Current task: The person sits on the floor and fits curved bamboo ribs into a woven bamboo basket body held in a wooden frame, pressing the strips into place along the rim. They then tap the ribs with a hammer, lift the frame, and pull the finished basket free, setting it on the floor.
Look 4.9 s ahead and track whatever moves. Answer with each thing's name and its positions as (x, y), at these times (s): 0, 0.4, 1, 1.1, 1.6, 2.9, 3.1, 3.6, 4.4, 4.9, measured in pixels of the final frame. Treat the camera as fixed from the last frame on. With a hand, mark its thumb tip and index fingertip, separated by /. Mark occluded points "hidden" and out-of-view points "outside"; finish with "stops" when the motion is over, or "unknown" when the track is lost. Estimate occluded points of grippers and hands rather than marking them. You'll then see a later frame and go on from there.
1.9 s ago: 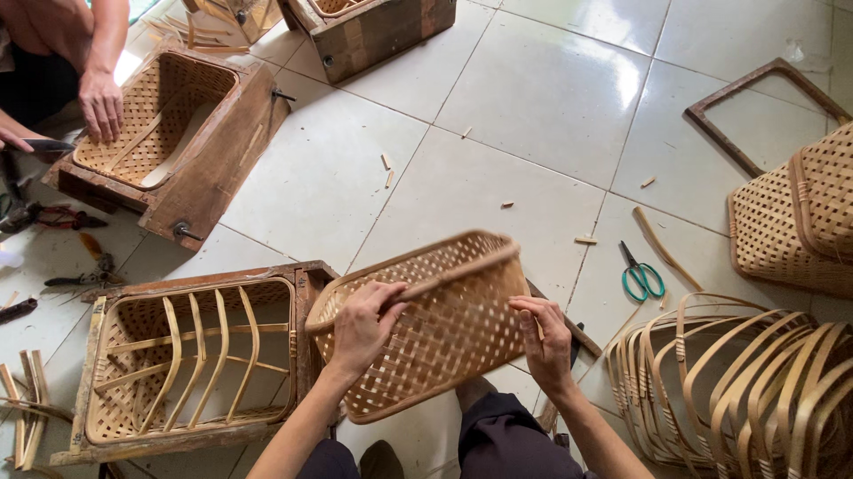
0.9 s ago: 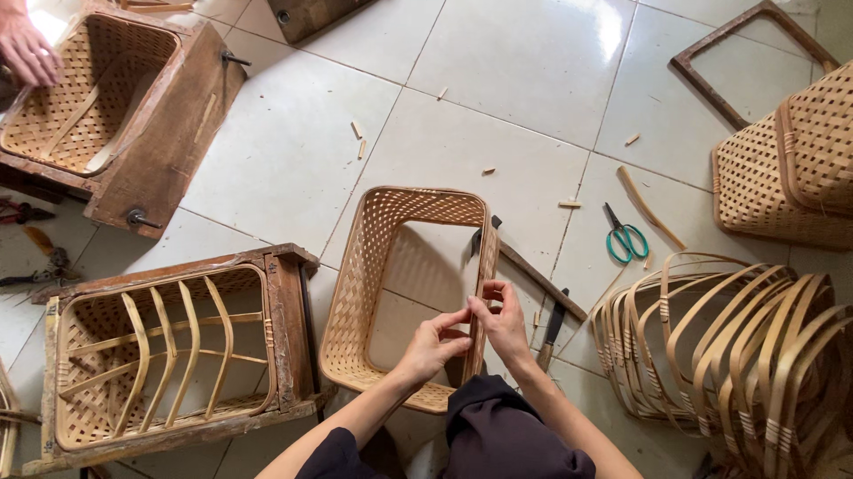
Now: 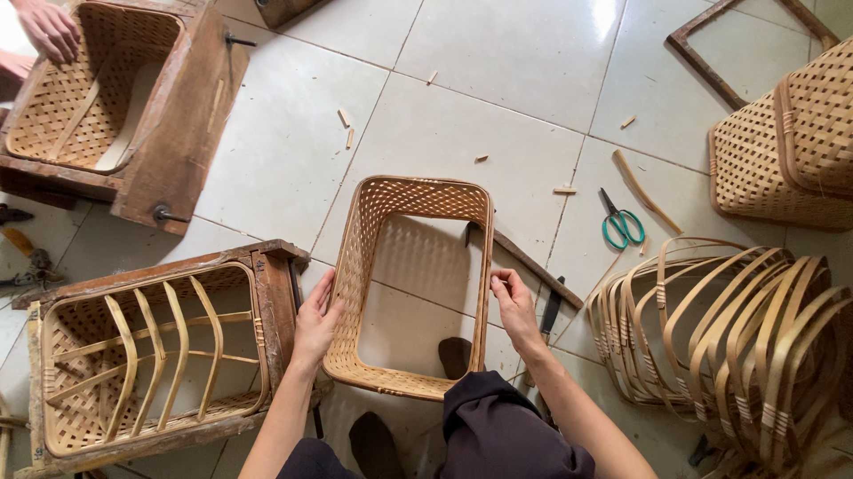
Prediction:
woven bamboo basket body: (411, 286) (416, 277) (429, 258) (430, 259) (434, 246) (418, 250) (404, 238) (390, 241) (370, 248) (368, 244)
wooden frame holding basket with bamboo ribs: (160, 359) (160, 359) (160, 359) (160, 359) (160, 349) (110, 344) (110, 344) (110, 344) (51, 359) (42, 365)
left hand: (344, 302)/(332, 271) (338, 295)/(337, 274) (351, 293)/(351, 274) (352, 293)/(352, 272) (288, 313)/(245, 277) (348, 322)/(345, 299) (317, 313)/(316, 287) (334, 274)/(325, 248) (200, 282)/(150, 288) (346, 270)/(338, 244)
right hand: (495, 278)/(488, 279) (500, 278)/(495, 269) (505, 262)/(504, 250) (499, 266)/(503, 250) (490, 265)/(504, 241) (492, 325)/(490, 296) (464, 328)/(458, 293) (414, 330)/(401, 291) (392, 339)/(375, 299) (389, 335)/(372, 298)

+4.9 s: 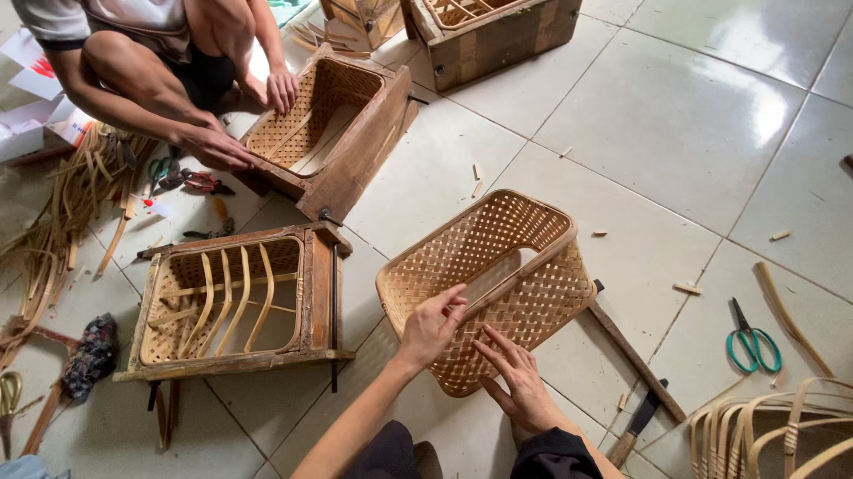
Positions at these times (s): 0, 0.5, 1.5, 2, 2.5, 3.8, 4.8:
woven bamboo basket body: (486, 290) (481, 290) (513, 374) (515, 368) (511, 368) (466, 358) (460, 387)
black-bladed knife with wooden handle: (633, 430) (633, 430) outside (555, 407) (547, 398) (617, 427) (589, 336)
left hand: (462, 308)/(460, 283) (461, 317)/(467, 291) (472, 345)/(476, 324) (464, 312)/(469, 300) (488, 346)/(486, 325) (535, 412)/(530, 372) (506, 294)/(506, 286)
right hand: (482, 383)/(476, 341) (500, 380)/(496, 352) outside (559, 419)/(553, 410) (545, 408)/(542, 402) (611, 427)/(601, 408) (546, 320)/(559, 330)

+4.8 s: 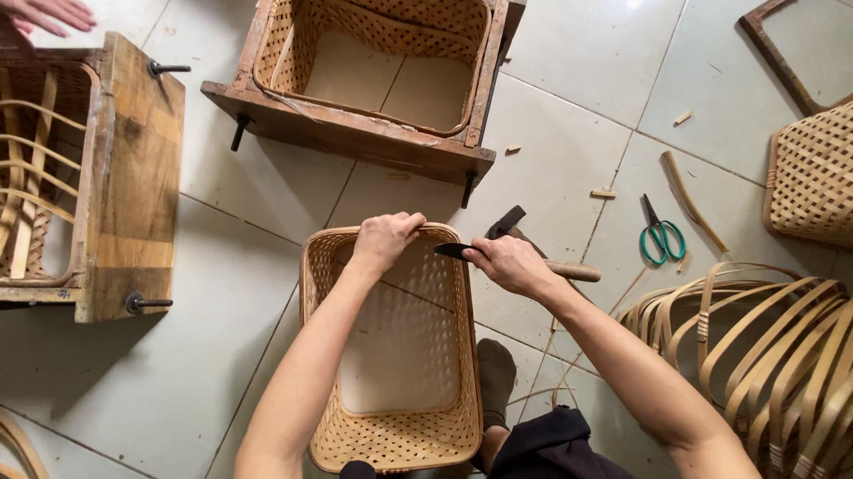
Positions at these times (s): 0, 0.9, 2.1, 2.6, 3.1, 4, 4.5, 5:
black-bladed knife with wooden handle: (513, 261) (512, 282) (521, 306) (536, 328) (547, 375) (517, 385) (505, 394) hidden
left hand: (420, 231)/(418, 222) (421, 226)/(419, 216) (456, 241)/(474, 238) (459, 239)/(472, 237) (461, 239)/(473, 235) (461, 241)/(469, 237) (460, 243)/(468, 237) (476, 353)/(441, 295)
right hand: (467, 254)/(482, 259) (460, 271)/(472, 274) (469, 302)/(490, 305) (484, 321)/(502, 326) (496, 378)/(508, 377) (471, 383)/(467, 356) (484, 419)/(483, 415) (550, 307)/(556, 303)

